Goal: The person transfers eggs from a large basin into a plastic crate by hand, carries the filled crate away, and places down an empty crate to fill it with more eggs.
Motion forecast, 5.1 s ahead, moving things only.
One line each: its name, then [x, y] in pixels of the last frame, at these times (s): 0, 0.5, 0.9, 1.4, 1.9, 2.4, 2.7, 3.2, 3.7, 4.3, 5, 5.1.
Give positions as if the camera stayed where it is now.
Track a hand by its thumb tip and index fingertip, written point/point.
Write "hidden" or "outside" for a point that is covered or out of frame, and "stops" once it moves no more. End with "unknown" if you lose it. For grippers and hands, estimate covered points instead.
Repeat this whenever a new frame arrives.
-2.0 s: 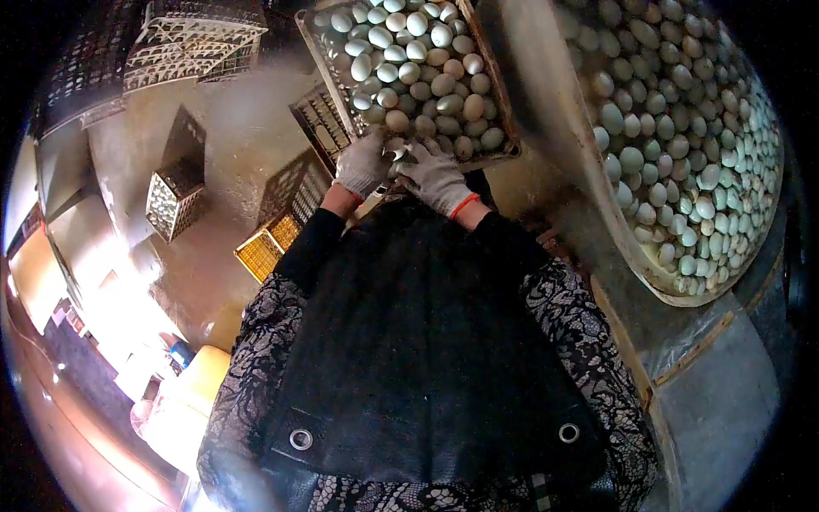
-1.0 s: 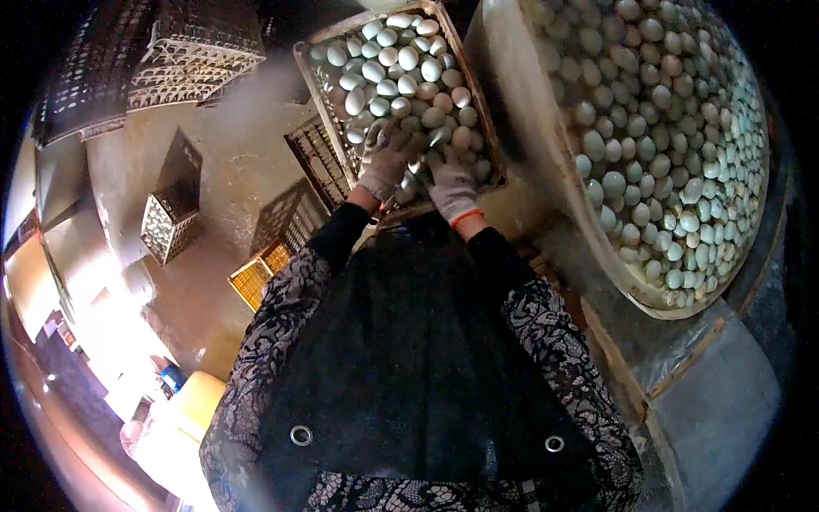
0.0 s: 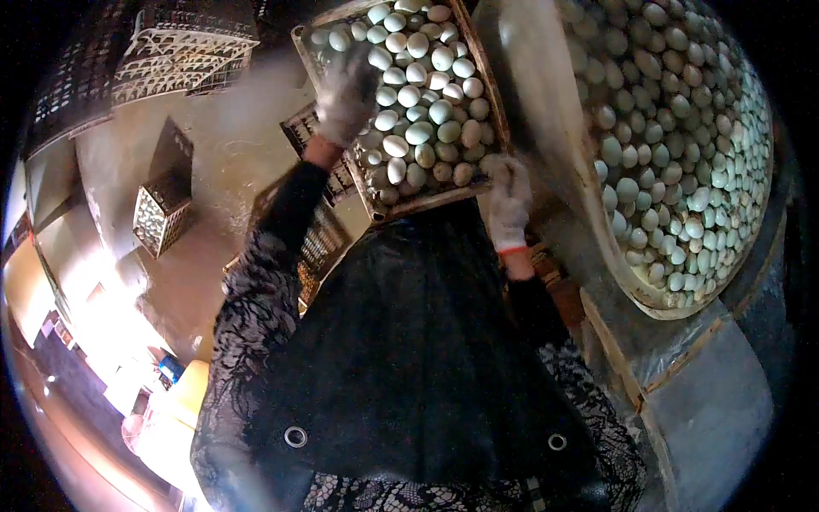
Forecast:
beige plastic crate of eggs: [407, 105] [408, 99] [405, 109] [274, 269] [185, 319] [144, 319] [125, 300] [105, 264] [110, 257] [124, 242] stops
left hand: [379, 74]/[375, 47] [386, 6]/outside [361, 18]/[360, 14] [217, 243]/[224, 241] [183, 320]/[190, 321] [170, 337]/[176, 335] [147, 325]/[151, 324] [124, 284]/[127, 284] [125, 272]/[127, 272] [132, 272]/[135, 272] stops
right hand: [493, 169]/[495, 159] [443, 205]/[447, 196] [455, 211]/[456, 198] [427, 255]/[413, 245] [218, 268]/[224, 270] [132, 263]/[135, 266] [115, 245]/[118, 246] [109, 214]/[111, 215] [119, 217]/[128, 217] stops

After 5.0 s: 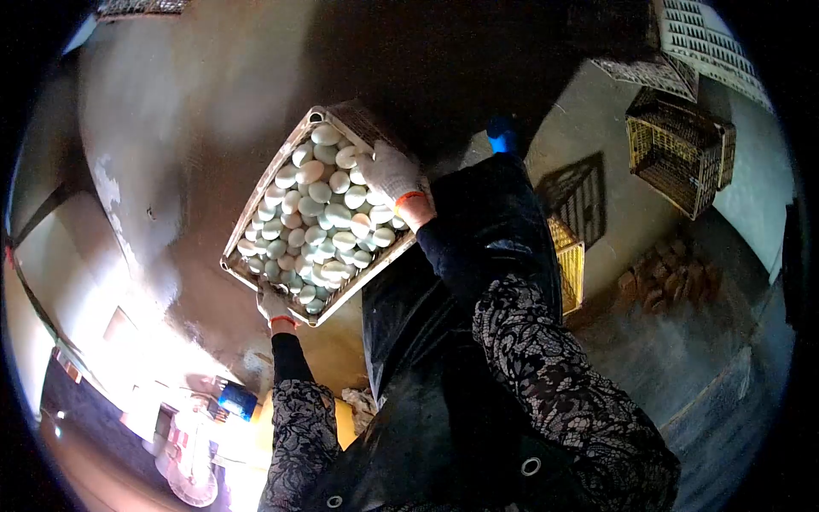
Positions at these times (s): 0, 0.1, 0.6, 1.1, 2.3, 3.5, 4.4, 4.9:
beige plastic crate of eggs: [324, 215] [324, 216] [327, 217] [324, 217] [347, 197] stops
dirty yellow-brown plastic crate: [673, 156] [673, 156] [673, 156] [673, 156] [673, 156] [683, 195] [732, 218] [719, 176]
left hand: [261, 277]/[268, 272] [261, 277]/[271, 274] [263, 273]/[268, 273] [266, 279]/[267, 272] [544, 172]/[535, 162] [605, 145]/[597, 141] [732, 154]/[730, 145] [708, 111]/[706, 101]
right hand: [357, 155]/[376, 155] [354, 154]/[374, 155] [367, 157]/[379, 161] [370, 159]/[383, 156] [629, 248]/[627, 244] [675, 202]/[679, 202] [729, 272]/[714, 271] [719, 229]/[707, 232]

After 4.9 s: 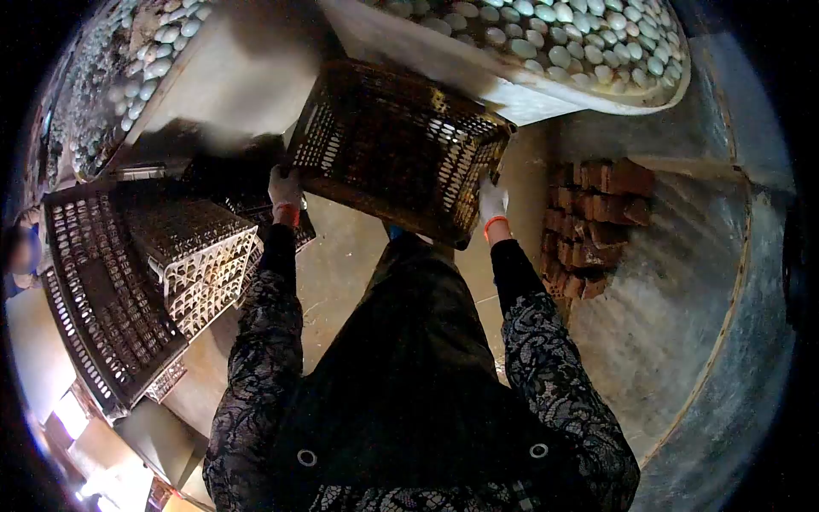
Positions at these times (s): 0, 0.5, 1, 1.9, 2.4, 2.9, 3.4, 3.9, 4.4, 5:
handful of duck eggs: hidden hidden hidden hidden [472, 65] [477, 73] [471, 59] [499, 27] [389, 138] [394, 171]
left hand: [296, 169]/[290, 162] [303, 173]/[284, 168] [324, 178]/[295, 180] [521, 46]/[485, 23] [514, 1]/[490, 19] outside/[506, 7] [520, 8]/[498, 19] outside [363, 108]/[354, 110] [384, 157]/[370, 153]
right hand: [487, 171]/[499, 180] [476, 185]/[488, 198] [490, 188]/[497, 191] [541, 27]/[531, 28] [502, 15]/[487, 31] outside/[509, 14] [511, 3]/[486, 18] outside [378, 103]/[370, 109] [380, 152]/[377, 148]

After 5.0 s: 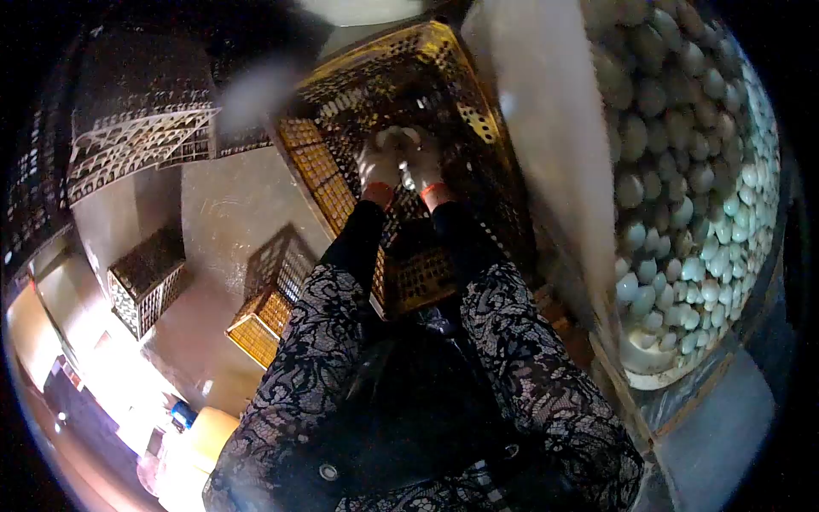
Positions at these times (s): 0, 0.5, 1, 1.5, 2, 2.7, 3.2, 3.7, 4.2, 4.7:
handful of duck eggs: hidden hidden hidden [651, 214] [714, 267] [413, 170] [415, 160] hidden hidden hidden
left hand: [400, 147]/[390, 130] [488, 159]/[474, 115] [620, 235]/[638, 171] [662, 242]/[668, 199] [700, 335]/[748, 251] [422, 191]/[410, 154] [418, 176]/[410, 161] [269, 309]/[266, 300] [191, 330]/[183, 318] [614, 286]/[676, 228]
right hand: [400, 139]/[402, 130] [560, 331]/[557, 304] [651, 254]/[659, 217] [656, 226]/[660, 194] [721, 270]/[717, 231] [431, 165]/[432, 155] [427, 160]/[429, 147] [323, 323]/[310, 296] [471, 428]/[476, 414] [659, 317]/[671, 282]

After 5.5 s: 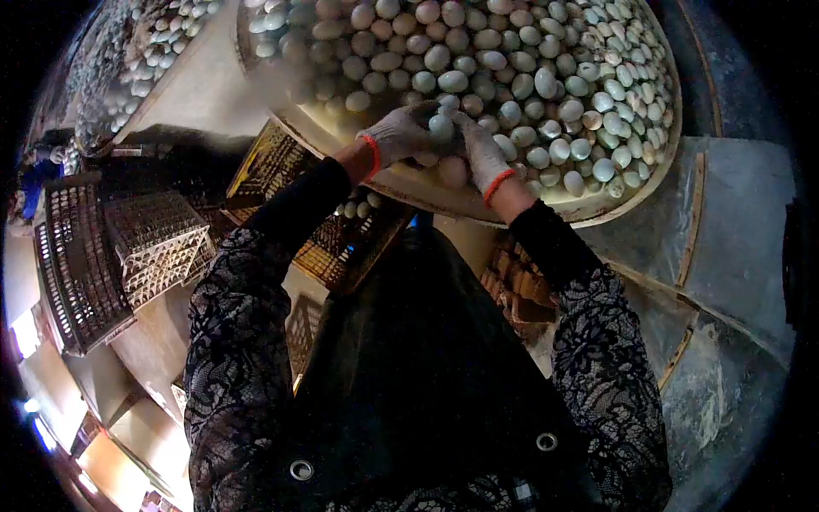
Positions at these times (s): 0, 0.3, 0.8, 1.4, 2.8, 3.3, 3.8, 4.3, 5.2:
handful of duck eggs: [443, 141] [442, 133] [425, 107] [243, 224] hidden hidden hidden hidden hidden
handful of duck eggs: hidden hidden hidden hidden hidden [430, 129] [431, 120] [430, 118] [242, 166]
left hand: [445, 141]/[447, 110] [443, 128]/[443, 96] [419, 111]/[423, 71] [232, 221]/[232, 197] [398, 149]/[408, 105] [426, 134]/[425, 111] [444, 118]/[430, 94] [443, 114]/[429, 87] [252, 173]/[227, 132]
right hand: [452, 116]/[440, 116] [449, 113]/[453, 103] [435, 74]/[431, 68] [231, 202]/[230, 200] [492, 159]/[487, 143] [444, 102]/[441, 107] [446, 80]/[425, 92] [445, 82]/[427, 93] [239, 158]/[239, 130]

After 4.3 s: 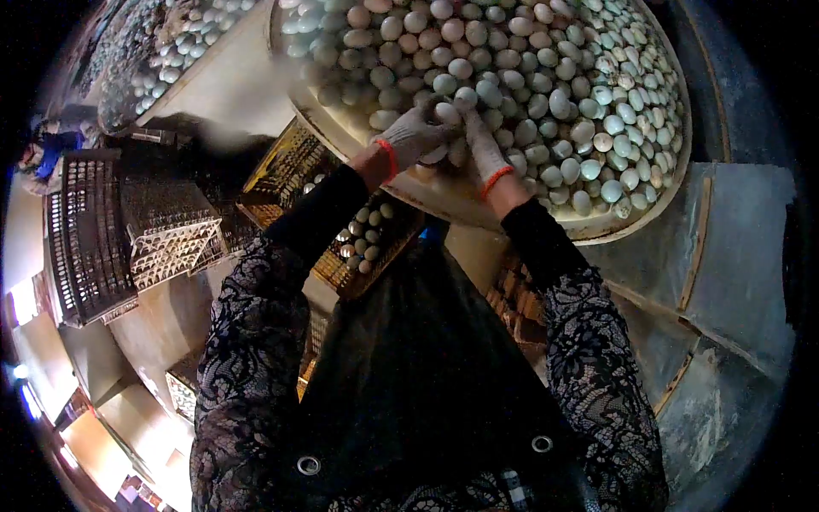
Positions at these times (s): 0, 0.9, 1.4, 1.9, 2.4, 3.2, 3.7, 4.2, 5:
handful of duck eggs: [448, 131] [267, 156] [337, 186] [340, 174] hidden hidden hidden hidden hidden
handful of duck eggs: hidden hidden hidden hidden hidden [448, 144] [299, 126] [312, 210] hidden
left hand: [461, 127]/[449, 100] [276, 163]/[255, 122] [339, 181]/[329, 169] [347, 176]/[342, 165] [381, 151]/[383, 113] [446, 141]/[450, 123] [330, 160]/[290, 81] [314, 214]/[306, 190] [293, 163]/[288, 149]
right hand: [465, 97]/[447, 106] [266, 147]/[267, 121] [340, 161]/[338, 165] [340, 178]/[344, 169] [475, 161]/[469, 144] [457, 116]/[447, 125] [318, 131]/[305, 94] [312, 202]/[309, 199] [343, 210]/[341, 199]

